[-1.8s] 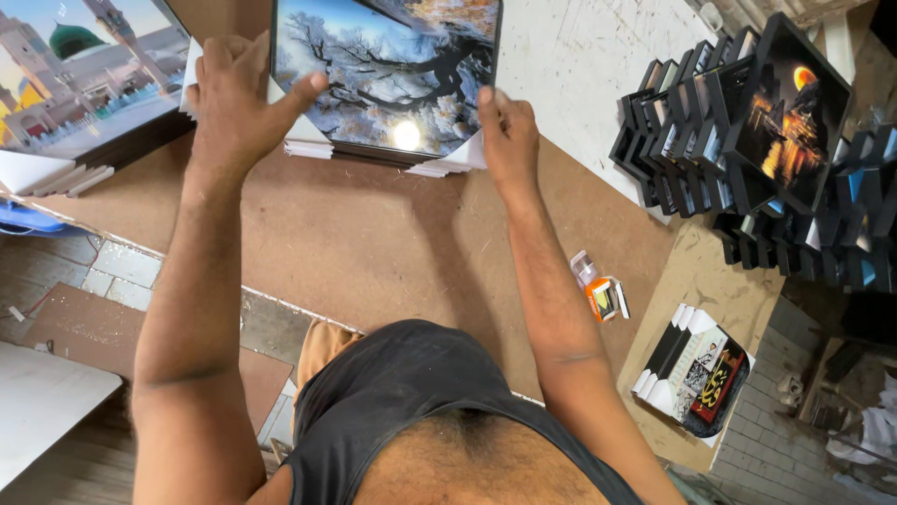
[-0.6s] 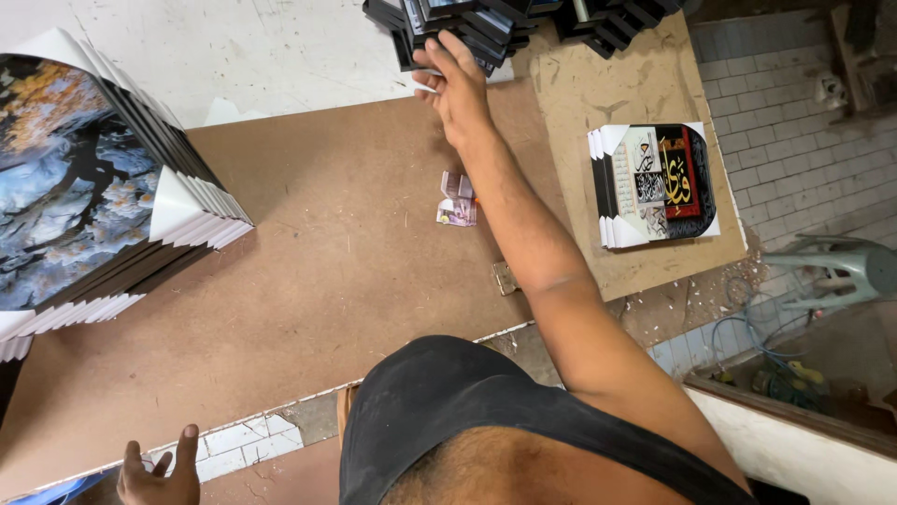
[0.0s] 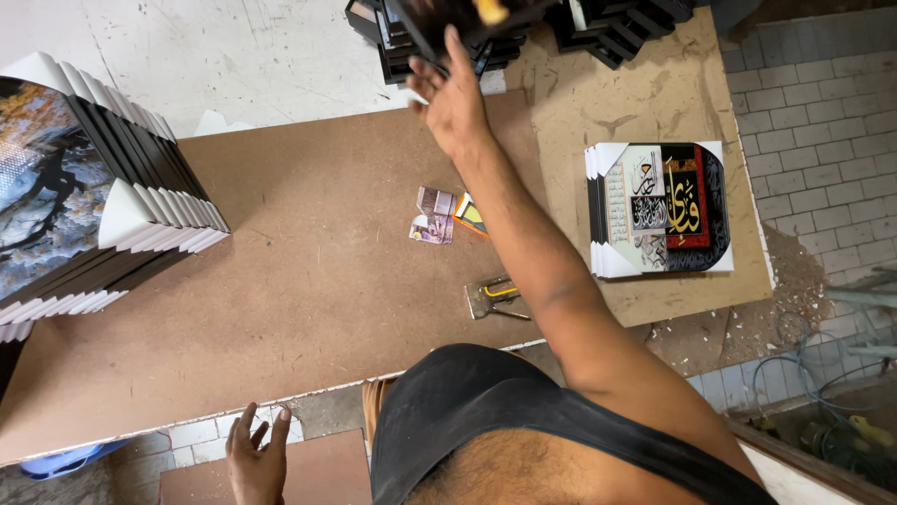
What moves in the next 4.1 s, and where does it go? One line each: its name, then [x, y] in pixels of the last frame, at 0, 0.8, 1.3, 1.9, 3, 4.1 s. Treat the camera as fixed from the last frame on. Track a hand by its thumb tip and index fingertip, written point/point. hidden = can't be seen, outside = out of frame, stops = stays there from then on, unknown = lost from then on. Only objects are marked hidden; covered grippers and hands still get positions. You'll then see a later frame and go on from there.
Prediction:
framed orange moon picture: [469, 17] [271, 363] [238, 385] outside [166, 448] [271, 343]
metal and yellow staple gun: [495, 297] [495, 297] [495, 297] [495, 297] [495, 297] [426, 323]
white card corner protector: hidden hidden [417, 216] [308, 334] [337, 382] [398, 317]
left hand: [287, 410]/[253, 405] [154, 418]/[141, 399] [243, 381]/[225, 367] [306, 379]/[246, 342] [336, 403]/[312, 368] [408, 336]/[398, 328]
right hand: [452, 40]/[428, 45] [396, 318]/[402, 278] [421, 228]/[422, 230] [355, 338]/[363, 314] [329, 357]/[334, 371] [449, 328]/[472, 318]

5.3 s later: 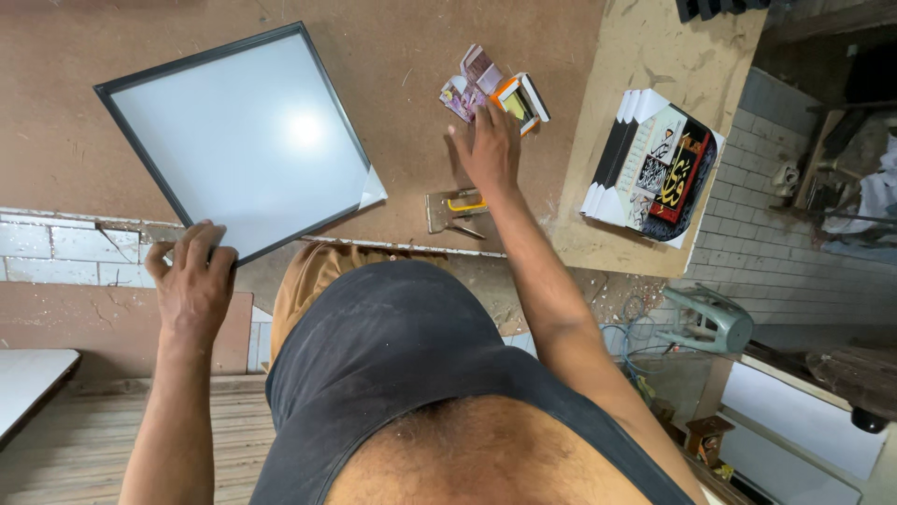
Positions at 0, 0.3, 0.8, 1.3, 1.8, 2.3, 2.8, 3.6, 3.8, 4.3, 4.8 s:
framed orange moon picture: [238, 144] [257, 193] [278, 201] [255, 211] [284, 227] [318, 215] [229, 165] [241, 155] [245, 154] [252, 155] [228, 144]
metal and yellow staple gun: [457, 210] [457, 210] [457, 210] [457, 210] [457, 210] [457, 210] [447, 224] [403, 209] [401, 205] [400, 207] [447, 223]
white card corner protector: [373, 189] [415, 148] hidden hidden hidden hidden [270, 58] [302, 54] [296, 46] [293, 45] [272, 27]
white card corner protector: hidden [457, 84] [452, 110] [357, 183] [372, 205] [373, 200] [359, 201] [377, 192] [377, 190] [375, 192] [363, 182]
left hand: [228, 254]/[229, 255] [232, 281]/[232, 273] [336, 198]/[310, 145] [352, 196]/[297, 155] [356, 234]/[329, 213] [359, 223]/[359, 184] [368, 218]/[358, 208] [382, 214]/[371, 201] [382, 211]/[372, 197] [377, 218]/[371, 191] [211, 261]/[207, 255]
right hand: [451, 129]/[478, 107] [448, 106]/[458, 95] [478, 148]/[481, 136] [397, 195]/[406, 178] [378, 200]/[385, 187] [409, 158]/[419, 160] [442, 251]/[451, 222] [393, 218]/[415, 219] [389, 214]/[409, 212] [389, 219]/[414, 217] [437, 157]/[463, 141]

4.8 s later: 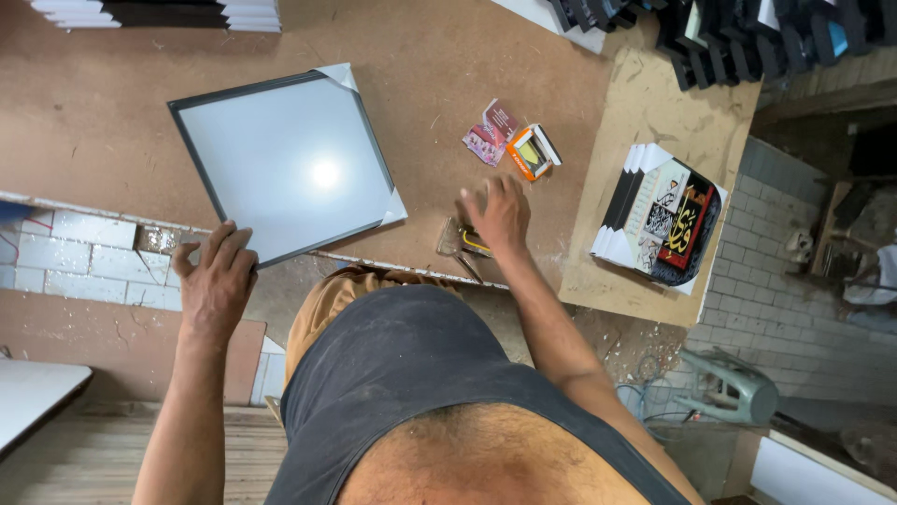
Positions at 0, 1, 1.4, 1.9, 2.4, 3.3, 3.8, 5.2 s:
framed orange moon picture: [286, 166] [282, 174] [304, 171] [339, 200] [302, 197] [282, 203] [310, 222] [268, 186]
metal and yellow staple gun: [465, 241] [465, 241] [465, 241] [465, 241] [465, 241] [465, 241] hidden [407, 247]
white card corner protector: [339, 76] hidden hidden hidden hidden hidden hidden [168, 142]
white card corner protector: [395, 209] [410, 139] [424, 136] [453, 191] hidden hidden hidden hidden
white card corner protector: hidden hidden hidden [471, 150] [448, 153] [343, 194] [377, 236] [384, 229]
left hand: [252, 265]/[251, 257] [196, 192]/[161, 175] [224, 190]/[190, 167] [320, 203]/[311, 172] [354, 210]/[330, 156] [353, 220]/[330, 197] [367, 251]/[354, 216] [384, 250]/[378, 236]
right hand: [463, 195]/[488, 183] [402, 233]/[422, 197] [425, 196]/[432, 183] [463, 171]/[473, 156] [478, 181]/[481, 170] [394, 217]/[401, 200] [369, 208]/[372, 226] [398, 256]/[423, 256]

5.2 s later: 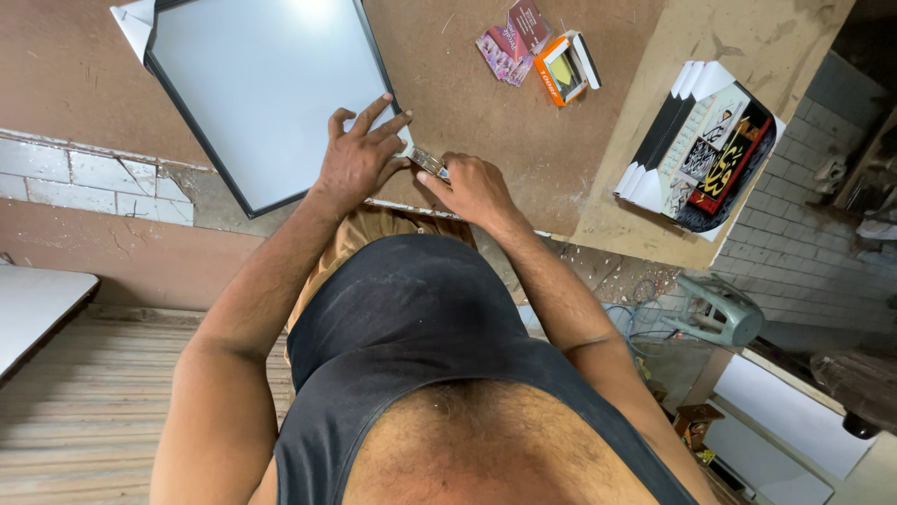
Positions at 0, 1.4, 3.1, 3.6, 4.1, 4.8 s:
framed orange moon picture: [266, 87] [333, 138] [460, 142] [399, 157] [334, 35] [237, 69]
metal and yellow staple gun: [432, 166] [501, 164] [501, 164] [501, 164] [480, 164] [427, 152]
white card corner protector: [136, 25] hidden hidden hidden hidden [225, 191]
white card corner protector: hidden [366, 73] hidden hidden hidden outside
white card corner protector: [405, 142] [486, 108] hidden hidden outside outside
white card corner protector: hidden [506, 40] [463, 121] [378, 141] [342, 81] [384, 129]
left hand: [405, 167]/[398, 150] [268, 183]/[254, 181] unknown
right hand: [421, 176]/[449, 175] [509, 43]/[511, 48] [451, 153]/[453, 106] [359, 99]/[351, 136] [413, 171]/[427, 133] [417, 163]/[443, 161]

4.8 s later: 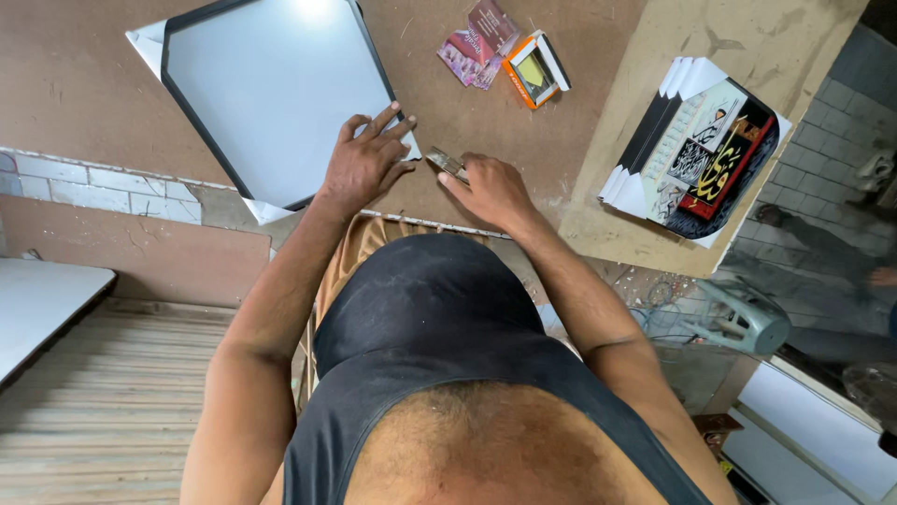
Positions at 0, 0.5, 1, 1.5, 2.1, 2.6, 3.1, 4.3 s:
framed orange moon picture: [273, 98] [278, 100] [316, 105] [369, 61] outside hidden outside outside
metal and yellow staple gun: [451, 167] [436, 165] [514, 163] [593, 147] stops
white card corner protector: [264, 212] [266, 211] [256, 212] [273, 225] [198, 141] outside outside outside
white card corner protector: [147, 45] [151, 46] [159, 41] outside outside hidden hidden hidden
white card corner protector: [371, 3] outside outside outside outside hidden hidden hidden
white card corner protector: [409, 146] [410, 148] [435, 160] [522, 199] [421, 90] outside outside outside
left hand: [410, 169]/[402, 156] [413, 167]/[402, 155] [350, 190]/[336, 183] [234, 126]/[220, 91] [166, 62]/outside outside outside outside
right hand: [442, 178]/[467, 174] [421, 175]/[445, 171] [483, 178]/[509, 160] [522, 131]/[494, 91] [518, 34]/[495, 10] outside outside outside

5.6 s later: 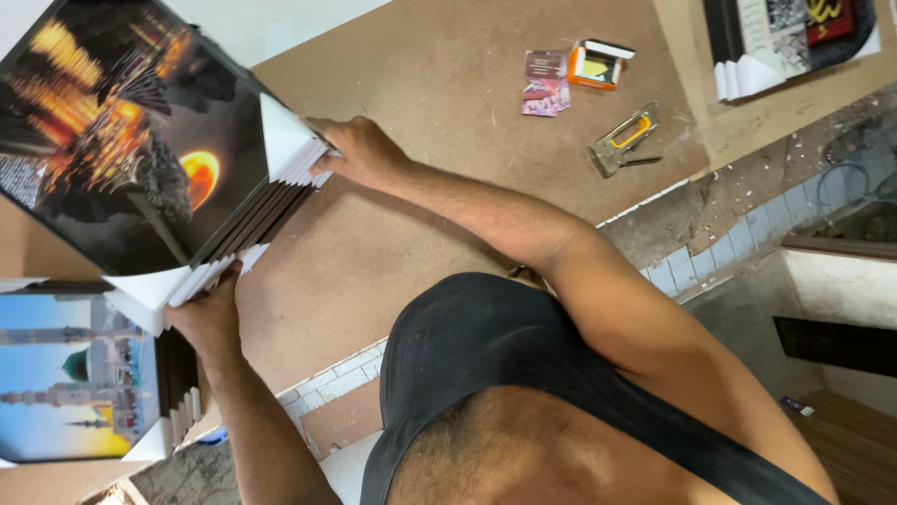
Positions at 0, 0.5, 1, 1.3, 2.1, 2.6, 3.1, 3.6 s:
framed orange moon picture: [140, 140] [95, 115] [95, 115] [95, 115] [95, 115] hidden hidden hidden
framed orange moon picture: hidden hidden hidden outside [356, 201] [202, 346] [239, 339] [249, 333]
stack of black frames with white corners: [196, 203] [168, 170] [168, 170] [168, 170] [168, 170] [168, 170] hidden hidden
white card corner protector: [147, 290] [90, 282] [90, 282] [90, 282] hidden hidden hidden hidden
white card corner protector: [287, 137] [190, 98] [190, 98] [190, 98] [190, 98] hidden hidden hidden
white card corner protector: hidden hidden hidden hidden hidden [449, 122] [351, 242] [352, 251]
left hand: [238, 265]/[209, 260] [345, 297]/[315, 295] [378, 313]/[370, 310] [398, 304]/[392, 301] [292, 318]/[283, 309] [347, 278]/[314, 261] [367, 262]/[301, 250] [362, 266]/[333, 267]
right hand: [311, 169]/[300, 116] [410, 69]/[419, 47] unknown

